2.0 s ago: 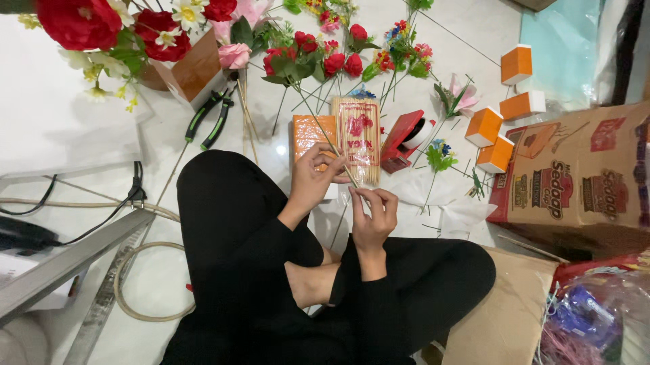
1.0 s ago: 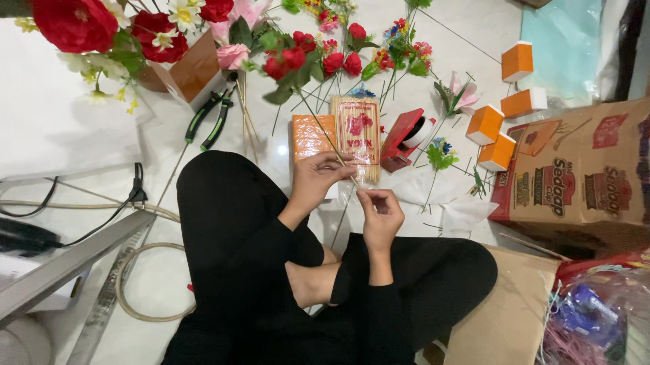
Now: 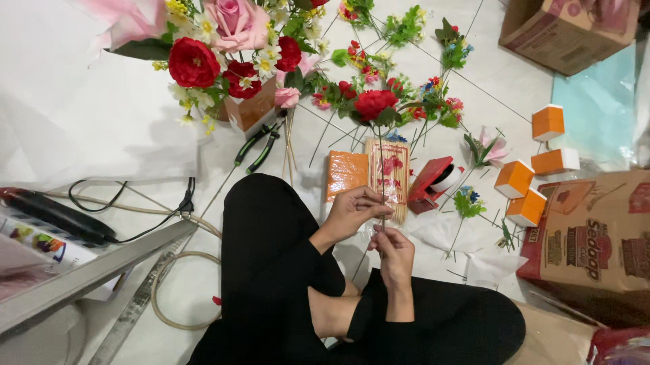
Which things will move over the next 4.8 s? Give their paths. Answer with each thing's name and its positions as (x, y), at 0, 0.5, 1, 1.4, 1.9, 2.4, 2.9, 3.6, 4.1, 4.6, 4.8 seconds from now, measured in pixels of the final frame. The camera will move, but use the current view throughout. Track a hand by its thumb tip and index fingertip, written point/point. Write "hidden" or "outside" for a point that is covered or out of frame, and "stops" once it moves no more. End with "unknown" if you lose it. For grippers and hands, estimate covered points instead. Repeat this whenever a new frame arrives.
red rose with leaves on a skewer: (375, 103) (419, 113) (433, 115) (417, 114) (416, 108) (428, 92) (325, 50) (324, 77) stops
tall orange and white box vase: (346, 177) (346, 177) (346, 177) (346, 177) (346, 177) (346, 177) (346, 177) (347, 193) (355, 190) (359, 184) (354, 191)
left hand: (389, 215)/(386, 206) (390, 226)/(395, 219) (397, 222)/(399, 216) (392, 220)/(390, 215) (395, 227)/(398, 221) (393, 207)/(394, 206) (311, 150)/(318, 157) (306, 163)/(301, 161) (375, 196)/(338, 173) (358, 216)/(353, 182) (347, 221)/(344, 189)
right hand: (381, 239)/(379, 233) (381, 246)/(382, 249) (380, 244)/(379, 242) (375, 237)/(379, 236) (379, 231)/(380, 233) (372, 231)/(384, 216) (364, 233)/(367, 224) (334, 241)/(374, 216) (333, 242)/(378, 212) (355, 230)/(379, 204) (356, 219)/(361, 202)

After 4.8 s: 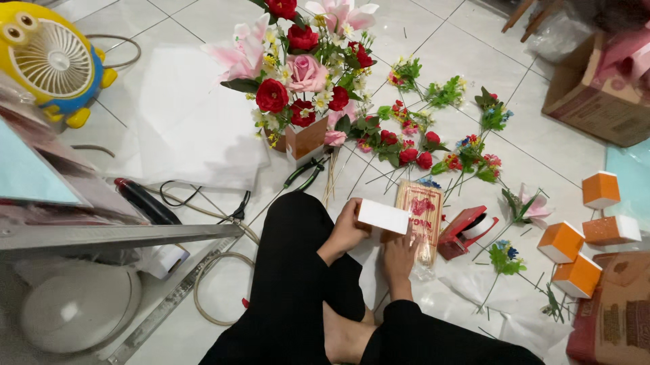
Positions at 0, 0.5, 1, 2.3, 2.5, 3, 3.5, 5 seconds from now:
tall orange and white box vase: (382, 220) (389, 225) (400, 217) stops
red rose on a wire stem: (408, 156) (408, 156) (408, 156) (450, 250) (435, 215) (454, 235) (452, 230) (289, 180)
pack of bamboo skewers: (419, 220) (432, 217) stops
left hand: (370, 241)/(370, 211) (383, 241)/(385, 211) (397, 235)/(394, 198) (434, 268)/(439, 257) (434, 269)/(436, 263) (453, 306)/(452, 296) (452, 311)/(450, 300) (311, 237)/(313, 230)
right hand: (382, 250)/(389, 235) (405, 239)/(408, 220) (430, 172)/(430, 174) (446, 252)/(449, 246) (462, 273)/(474, 258) outside outside (343, 221)/(350, 221)

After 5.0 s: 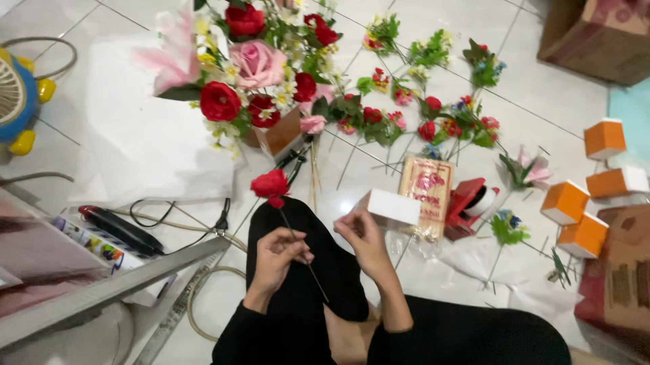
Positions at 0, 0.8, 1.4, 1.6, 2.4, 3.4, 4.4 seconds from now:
red rose on a wire stem: (270, 186) (177, 124) hidden hidden hidden hidden (187, 135)
black and green pliers: (292, 162) (294, 162) (328, 173) (340, 176) (328, 185) (328, 185) (335, 185)
red tape dispenser: (468, 208) (468, 208) (468, 208) (468, 208) (468, 201) (304, 170) (298, 163)
left hand: (302, 250)/(304, 240) (266, 144)/(234, 140) (290, 148)/(267, 160) (289, 150)/(268, 160) (291, 147)/(269, 158) (280, 150)/(266, 147) (263, 155)/(253, 159)
right hand: (335, 228)/(343, 225) (288, 184)/(290, 171) (306, 196)/(315, 181) (324, 198)/(337, 176) (453, 186)/(488, 169) (303, 150)/(327, 147) (318, 191)/(343, 200)

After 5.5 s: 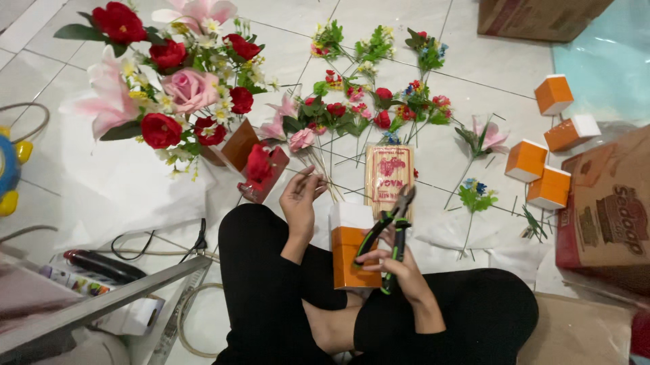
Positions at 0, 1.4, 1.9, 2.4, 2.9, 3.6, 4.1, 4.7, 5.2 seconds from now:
red rose on a wire stem: (259, 165) (318, 173) (361, 142) (350, 132) (358, 130) (366, 123) (360, 119) (283, 179) (308, 184)
black and green pliers: (391, 235) (380, 232) (430, 230) (427, 229) (424, 229) (419, 228) (397, 227) (372, 229) (376, 229)
left hand: (315, 183)/(315, 174) (364, 192)/(367, 189) (356, 182)/(356, 178) (336, 142)/(341, 135) (339, 148)/(345, 133) (358, 138)/(357, 147) (331, 166)/(329, 169) (364, 187)/(356, 187) (382, 203)/(376, 201)
right hand: (379, 264)/(380, 229) (362, 256)/(369, 239) (410, 241)/(423, 226) (412, 237)/(420, 222) (411, 235)/(417, 222) (406, 237)/(412, 224) (391, 241)/(387, 223) (370, 260)/(365, 242) (375, 260)/(372, 247)

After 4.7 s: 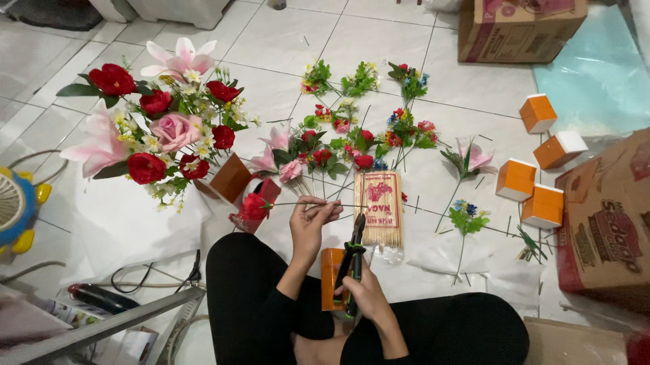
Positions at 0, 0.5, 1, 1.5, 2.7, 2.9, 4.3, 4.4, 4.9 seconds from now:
tall orange and white box vase: (334, 276) (334, 276) (334, 276) (334, 276) (334, 276) (334, 276) (334, 276) (346, 276) (359, 244)
red rose on a wire stem: (254, 207) (279, 211) (279, 215) (285, 208) (351, 146) (308, 126) (367, 203) (406, 217) (457, 209)
red rose on a wire stem: (364, 161) (364, 161) (364, 161) (364, 161) (364, 161) (364, 161) (364, 191) (385, 188) (443, 187)
black and green pliers: (352, 253) (356, 254) (358, 257) (367, 253) (426, 218) (418, 239) stops
left hand: (332, 211)/(324, 211) (351, 226)/(346, 224) (350, 226)/(344, 226) (350, 223)/(345, 223) (347, 197)/(347, 193) (313, 188)/(309, 181) (338, 255)/(338, 249) (342, 258)/(322, 223) (339, 263)/(332, 222)
right hand: (345, 284)/(343, 266) (349, 284)/(348, 271) (351, 284)/(350, 258) (358, 282)/(359, 263) (412, 237)/(435, 221) (377, 210)/(382, 201) (339, 245)/(341, 244) (354, 241)/(357, 238) (383, 233)/(385, 226)

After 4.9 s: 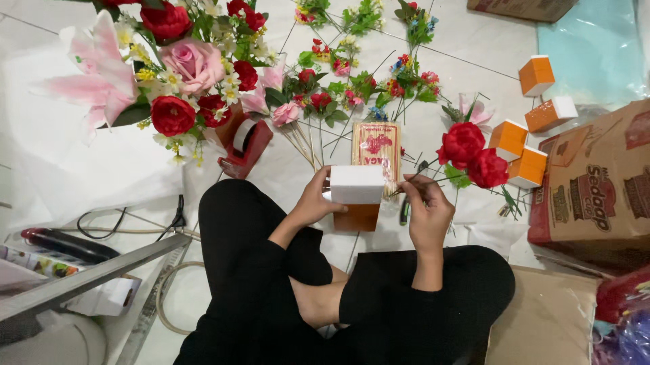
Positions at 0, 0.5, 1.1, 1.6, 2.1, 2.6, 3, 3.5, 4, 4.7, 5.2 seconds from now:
tall orange and white box vase: (356, 197) (359, 211) (340, 204) (353, 194) (355, 193) (350, 194) (341, 199) (357, 201) (350, 199) (357, 192) (357, 195)
red rose on a wire stem: (487, 167) (459, 173) (439, 176) (419, 168) (385, 181) (368, 181) (342, 189) (334, 181) (324, 209) (330, 173) (333, 176)
red rose on a wire stem: (462, 144) (457, 162) (430, 164) (401, 168) (373, 142) (364, 145) (341, 156) (387, 145) (387, 147) (437, 193) (434, 189)
left hand: (350, 216)/(342, 174) (331, 191)/(338, 198) (342, 249)/(333, 181) (345, 214)/(347, 192) (343, 208)/(342, 182) (342, 210)/(341, 184) (343, 209)/(340, 181) (336, 205)/(335, 193) (327, 206)/(326, 199) (336, 212)/(331, 194) (330, 206)/(333, 193)
right hand: (407, 188)/(409, 181) (403, 221)/(404, 214) (374, 204)/(376, 198) (356, 196)/(353, 195) (350, 193)/(348, 194) (346, 196)/(348, 199) (349, 201)/(348, 208) (366, 193)/(360, 184) (366, 193)/(356, 185) (377, 198)/(382, 195) (376, 193)/(379, 190)

